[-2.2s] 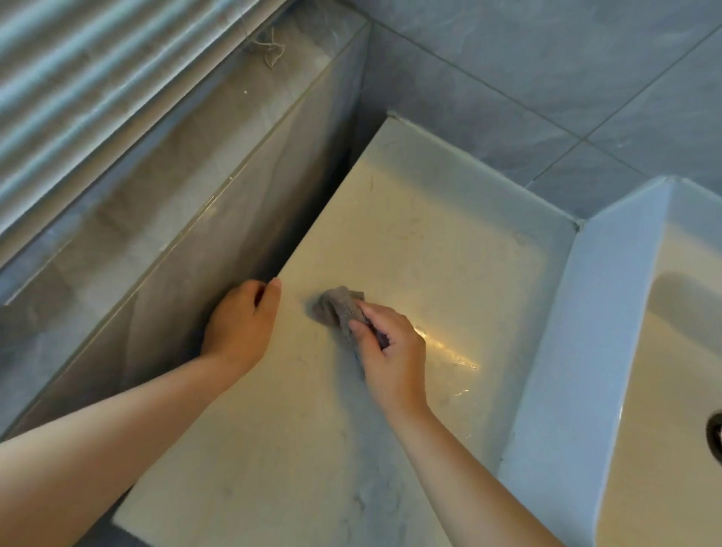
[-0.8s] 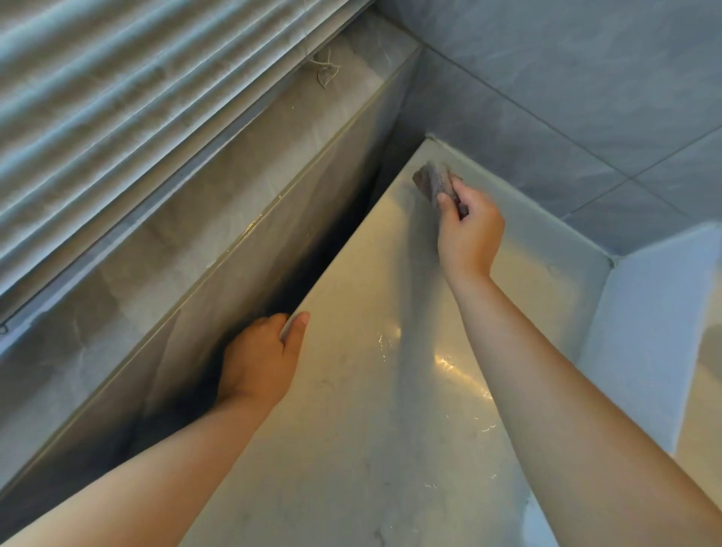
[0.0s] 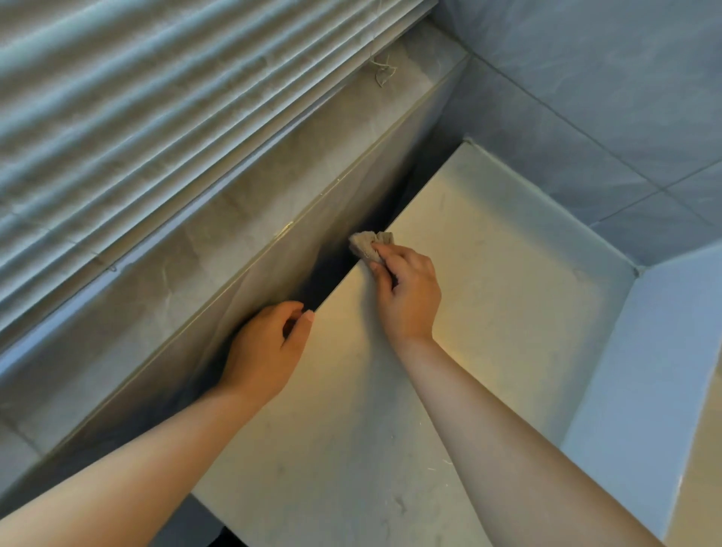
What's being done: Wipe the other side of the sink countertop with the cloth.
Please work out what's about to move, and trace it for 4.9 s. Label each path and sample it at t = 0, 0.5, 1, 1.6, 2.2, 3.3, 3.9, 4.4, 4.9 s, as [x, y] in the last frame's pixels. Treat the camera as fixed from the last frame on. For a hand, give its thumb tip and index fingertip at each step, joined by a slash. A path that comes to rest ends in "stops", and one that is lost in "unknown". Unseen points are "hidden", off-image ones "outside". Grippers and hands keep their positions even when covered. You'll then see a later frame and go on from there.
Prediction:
gray cleaning cloth: [370, 247] [356, 313] [400, 284] [425, 358] [392, 374] [432, 412] [558, 428] [470, 447] [546, 515]
left hand: [307, 311]/[307, 304] [274, 382]/[273, 356] [274, 383]/[279, 360] [275, 382]/[281, 362] [285, 440]/[286, 392] [290, 463]/[284, 402] [289, 460]/[287, 398] [286, 463]/[283, 401] [290, 463]/[290, 395]
right hand: [377, 261]/[375, 245] [370, 315]/[371, 294] [407, 303]/[406, 285] [436, 353]/[443, 332] [402, 401]/[400, 378] [440, 442]/[440, 416] [556, 457]/[568, 435] [451, 484]/[465, 457] [548, 544]/[571, 515]

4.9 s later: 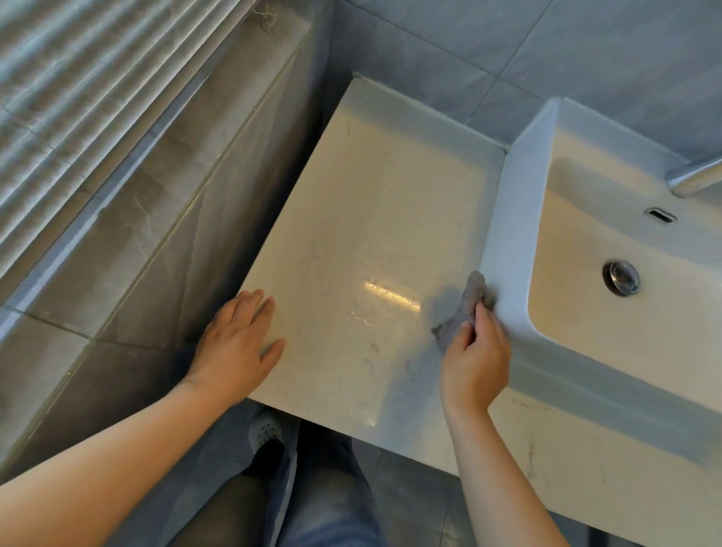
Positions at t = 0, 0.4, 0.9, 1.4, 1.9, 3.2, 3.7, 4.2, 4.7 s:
gray cleaning cloth: [466, 309] [452, 295] [387, 334] [374, 330] [418, 216] [542, 149] [531, 183] [514, 200] [490, 294]
left hand: [283, 337]/[268, 295] [283, 337]/[268, 296] [285, 315]/[279, 288] [362, 260]/[360, 257] [420, 111]/[410, 125] [497, 39]/[426, 81] [542, 147]/[535, 84] [473, 177]/[449, 143] [287, 315]/[287, 304]
right hand: [470, 323]/[481, 304] [444, 319]/[458, 301] [401, 330]/[398, 308] [398, 318]/[394, 276] [498, 234]/[463, 220] [680, 119]/[684, 73] [601, 167]/[496, 163] [583, 171]/[526, 151] [488, 297]/[494, 290]

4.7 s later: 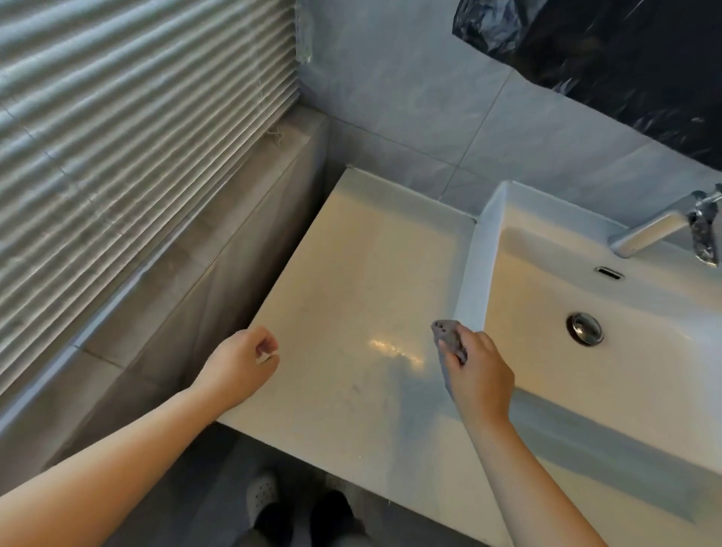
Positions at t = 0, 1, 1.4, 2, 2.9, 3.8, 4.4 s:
gray cleaning cloth: [448, 339] [401, 350] [342, 375] [357, 329] [431, 403] [406, 438] [410, 396]
left hand: [277, 355]/[277, 347] [259, 372]/[249, 334] [259, 372]/[249, 333] [256, 370]/[248, 332] [283, 440]/[274, 408] [284, 440]/[274, 403] [259, 442]/[262, 404]
right hand: [445, 341]/[452, 336] [405, 344]/[408, 348] [343, 361]/[342, 374] [355, 329]/[362, 321] [435, 398]/[440, 394] [402, 441]/[413, 428] [412, 387]/[420, 381]

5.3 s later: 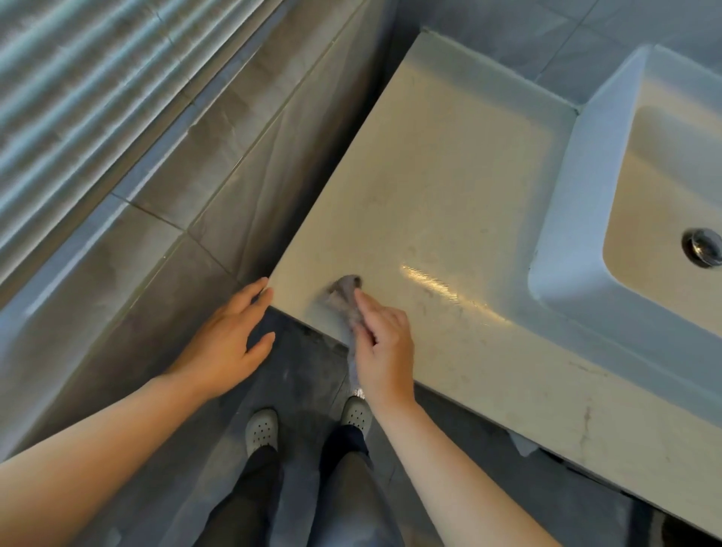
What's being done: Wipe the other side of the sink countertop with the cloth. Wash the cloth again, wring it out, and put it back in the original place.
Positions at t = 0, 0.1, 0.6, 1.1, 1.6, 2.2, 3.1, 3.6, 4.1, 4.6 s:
gray cleaning cloth: [349, 305] [401, 290] [433, 332] [447, 280] [295, 314] [256, 285] [412, 269] [368, 383] [715, 533] outside
left hand: [275, 332]/[271, 284] [276, 331]/[270, 281] [280, 335]/[270, 282] [270, 339]/[261, 287] [225, 379]/[218, 358] [217, 390]/[209, 372] [270, 373]/[266, 354] [245, 371]/[251, 349] [510, 380]/[514, 361] outside
right hand: [353, 317]/[356, 287] [403, 301]/[413, 273] [425, 349]/[445, 327] [444, 292]/[460, 270] [305, 309]/[296, 282] [269, 293]/[265, 271] [413, 290]/[420, 265] [369, 363]/[374, 332] outside outside

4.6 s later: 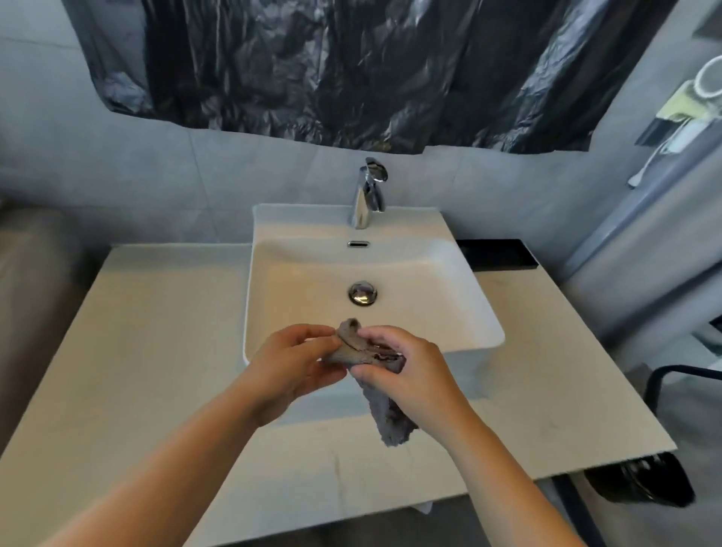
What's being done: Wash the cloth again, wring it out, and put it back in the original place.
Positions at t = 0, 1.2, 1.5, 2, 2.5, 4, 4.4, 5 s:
gray cleaning cloth: [371, 372] [391, 257] [392, 268] [370, 260] [374, 265] [367, 265] [377, 257] [365, 270]
left hand: [337, 340]/[341, 340] [389, 277]/[383, 272] [376, 256]/[384, 258] [361, 235]/[366, 242] [319, 225]/[327, 239] [360, 220]/[365, 233] [374, 239]/[356, 248] [354, 220]/[357, 241]
right hand: [353, 366]/[354, 330] [399, 231]/[397, 223] [412, 215]/[410, 206] [393, 237]/[391, 245] [440, 263]/[444, 274] [381, 248]/[374, 242] [382, 215]/[383, 222] [377, 259]/[377, 278]

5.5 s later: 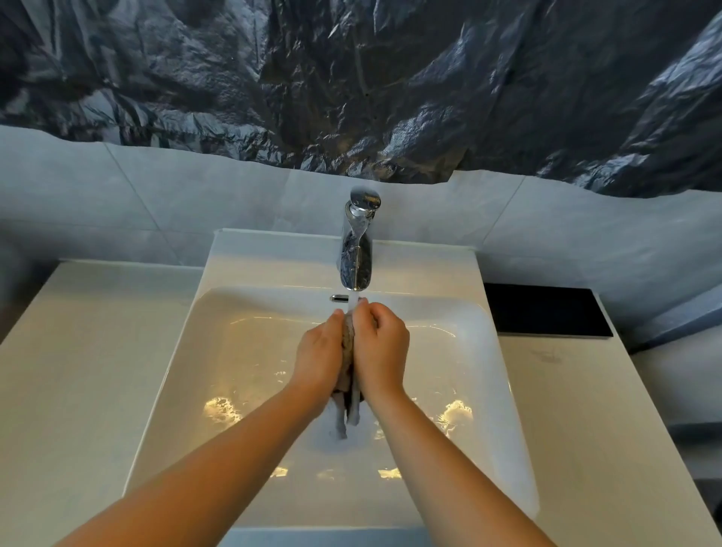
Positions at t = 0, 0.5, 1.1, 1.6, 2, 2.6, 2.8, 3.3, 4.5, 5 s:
gray cleaning cloth: [346, 370] [337, 359] [336, 367] [327, 353] [331, 362] [325, 353] [343, 369] [320, 357] [346, 356] [337, 353]
left hand: [334, 307]/[357, 342] [337, 312]/[312, 324] [328, 313]/[349, 335] [311, 308]/[328, 320] [329, 311]/[345, 346] [314, 318]/[316, 317] [332, 327]/[325, 355] [303, 297]/[300, 308] [328, 308]/[341, 327] [332, 319]/[350, 330]
right hand: [360, 299]/[356, 330] [376, 346]/[360, 355] [353, 305]/[342, 323] [347, 340]/[335, 354] [349, 297]/[343, 306] [351, 343]/[335, 348] [361, 315]/[352, 318] [337, 333]/[334, 368] [356, 310]/[350, 314] [346, 321]/[342, 326]

